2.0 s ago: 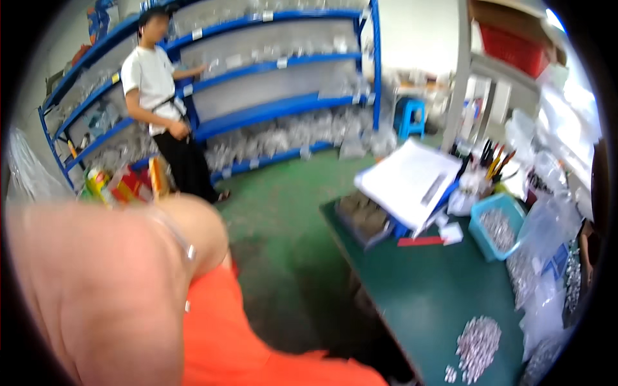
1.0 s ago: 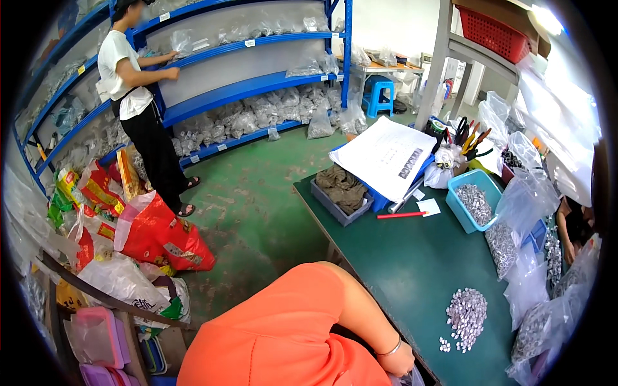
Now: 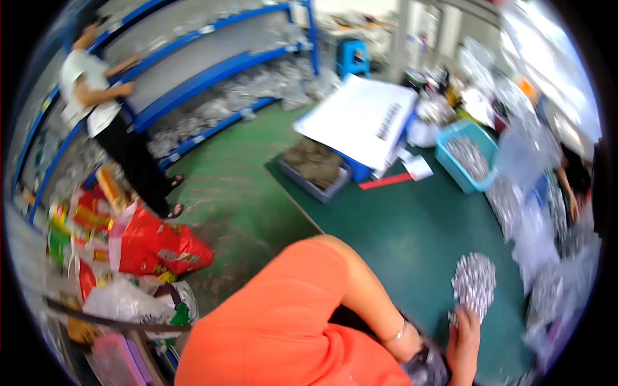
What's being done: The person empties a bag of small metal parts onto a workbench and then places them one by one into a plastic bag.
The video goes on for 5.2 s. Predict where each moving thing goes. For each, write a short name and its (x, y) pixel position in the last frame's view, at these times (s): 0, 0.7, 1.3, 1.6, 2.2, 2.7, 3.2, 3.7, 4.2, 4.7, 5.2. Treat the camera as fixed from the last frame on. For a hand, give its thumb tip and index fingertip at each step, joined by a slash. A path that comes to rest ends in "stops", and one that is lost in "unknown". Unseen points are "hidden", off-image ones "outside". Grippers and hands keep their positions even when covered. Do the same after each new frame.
clear plastic bag: (427, 365) (416, 359) (419, 360) (418, 359) (417, 359) (414, 359) (410, 360) (410, 360) (410, 359) (412, 361) (416, 359)
left hand: (397, 358)/(407, 354) (383, 351)/(385, 347) stops
right hand: (456, 327)/(457, 311) (462, 333)/(465, 325) (468, 337)/(471, 333) (453, 336)/(458, 329) (448, 340)/(451, 332) (443, 332)/(448, 325) (433, 343)/(438, 335) (446, 327)/(452, 322) (431, 347)/(434, 340) (438, 335)/(441, 321) (447, 331)/(454, 323)

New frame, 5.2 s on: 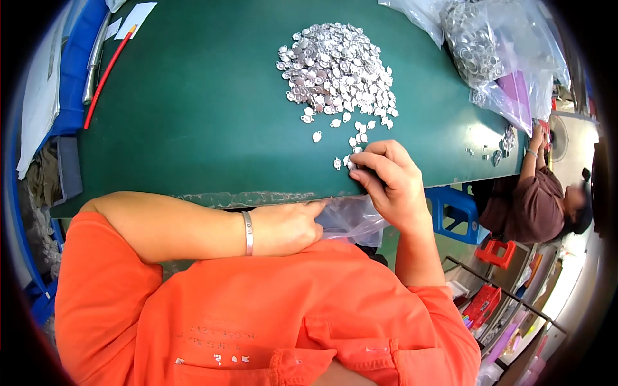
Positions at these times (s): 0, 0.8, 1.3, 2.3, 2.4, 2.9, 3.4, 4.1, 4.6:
right hand: (362, 169)/(364, 157) (359, 183)/(362, 173) (368, 190)/(367, 182) (375, 158)/(358, 138) (379, 156)/(363, 137) (374, 168)/(382, 165) (354, 176)/(354, 165) (381, 185)/(383, 177) (353, 176)/(352, 167)

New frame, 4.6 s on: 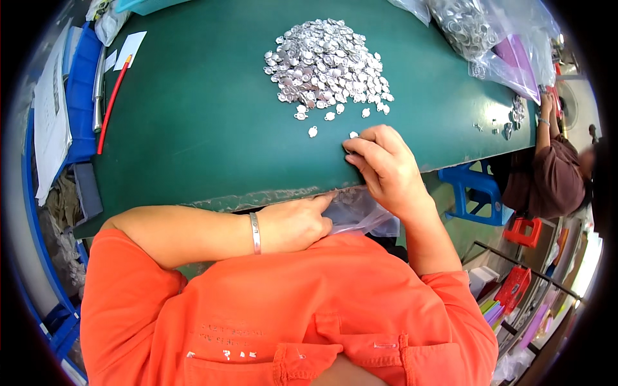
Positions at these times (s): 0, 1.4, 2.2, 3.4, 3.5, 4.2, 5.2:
clear plastic bag: (359, 212) (366, 211) (365, 211) (365, 209) (365, 209) (364, 209) (377, 207)
small silver charm: hidden (364, 134) (374, 147) (384, 150) (384, 151) (376, 148) (314, 72)
left hand: (317, 235)/(316, 229) (318, 236)/(314, 229) (319, 235)/(314, 226) (317, 236)/(316, 227) (318, 236)/(316, 227) (318, 237)/(315, 227) (332, 233)/(327, 228)
right hand: (357, 167)/(353, 158) (389, 141)/(386, 131) (381, 148)/(381, 141) (385, 156)/(414, 131) (386, 156)/(414, 131) (380, 148)/(374, 138) (314, 76)/(311, 70)

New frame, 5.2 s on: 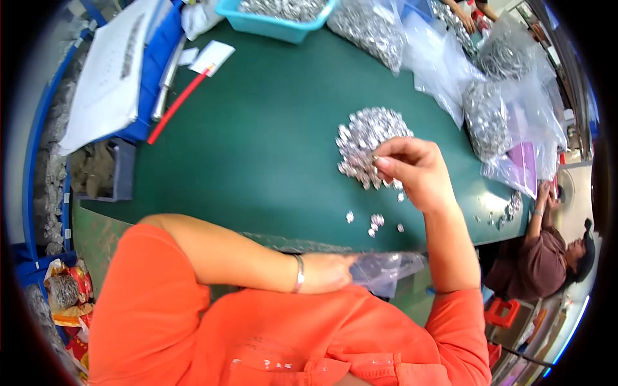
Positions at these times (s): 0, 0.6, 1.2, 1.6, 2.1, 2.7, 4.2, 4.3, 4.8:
clear plastic bag: (384, 271) (382, 269) (372, 273) (374, 271) (375, 272) (371, 273) stops
small silver charm: (401, 197) (401, 197) (401, 197) (399, 213) (405, 224) (381, 225) hidden hidden hidden
left hand: (343, 285)/(337, 281) (334, 288)/(335, 279) (332, 288)/(329, 280) (330, 286)/(328, 278) (330, 287)/(329, 279) (329, 287)/(327, 278) (331, 288)/(331, 279) stops
right hand: (377, 163)/(375, 156) (389, 82)/(379, 70) (397, 251)/(394, 247) (403, 216)/(405, 212) (407, 227)/(415, 225) (384, 227)/(388, 220) (379, 241)/(384, 238) (375, 243)/(380, 237) (363, 234)/(353, 225)

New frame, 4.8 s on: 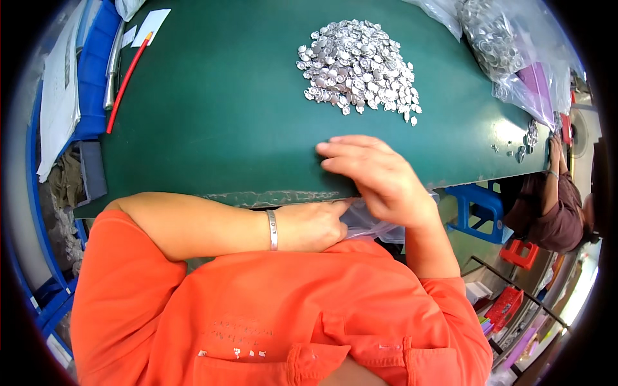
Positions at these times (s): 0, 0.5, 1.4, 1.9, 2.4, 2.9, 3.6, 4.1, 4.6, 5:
small silver charm: hidden hidden (380, 171) (380, 171) (395, 164) (396, 168) hidden hidden hidden hidden
right hand: (355, 175)/(338, 165) (343, 136)/(312, 113) (391, 149)/(396, 135) (395, 169)/(398, 163) (400, 167)/(410, 165) (399, 176)/(411, 169) (381, 173)/(383, 171) (397, 182)/(403, 180) (389, 195)/(389, 195) (382, 181)/(379, 177)

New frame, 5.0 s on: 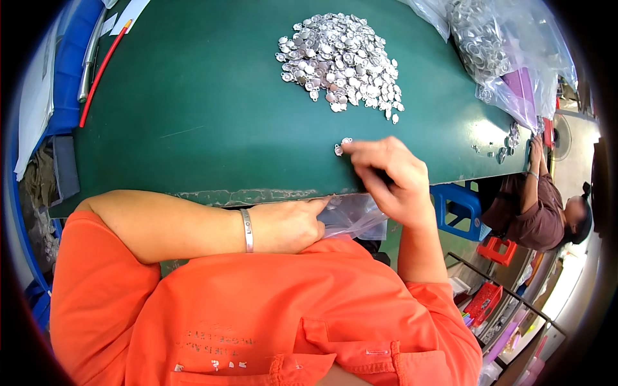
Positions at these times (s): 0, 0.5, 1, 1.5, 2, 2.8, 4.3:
clear plastic bag: (352, 216) (348, 220) (368, 214) (359, 214) stops
small silver charm: hidden hidden hidden hidden (356, 148) (370, 155) hidden
left hand: (307, 239)/(305, 228) (310, 238)/(307, 226) (321, 229)/(314, 224) (314, 237)/(316, 225) (304, 237)/(299, 226) (305, 238)/(302, 225) (311, 236)/(303, 226)
right hand: (362, 177)/(359, 174) (362, 205)/(352, 204) outside (339, 138)/(313, 125) (392, 151)/(396, 138) (372, 160)/(393, 142) (367, 148)/(345, 143)

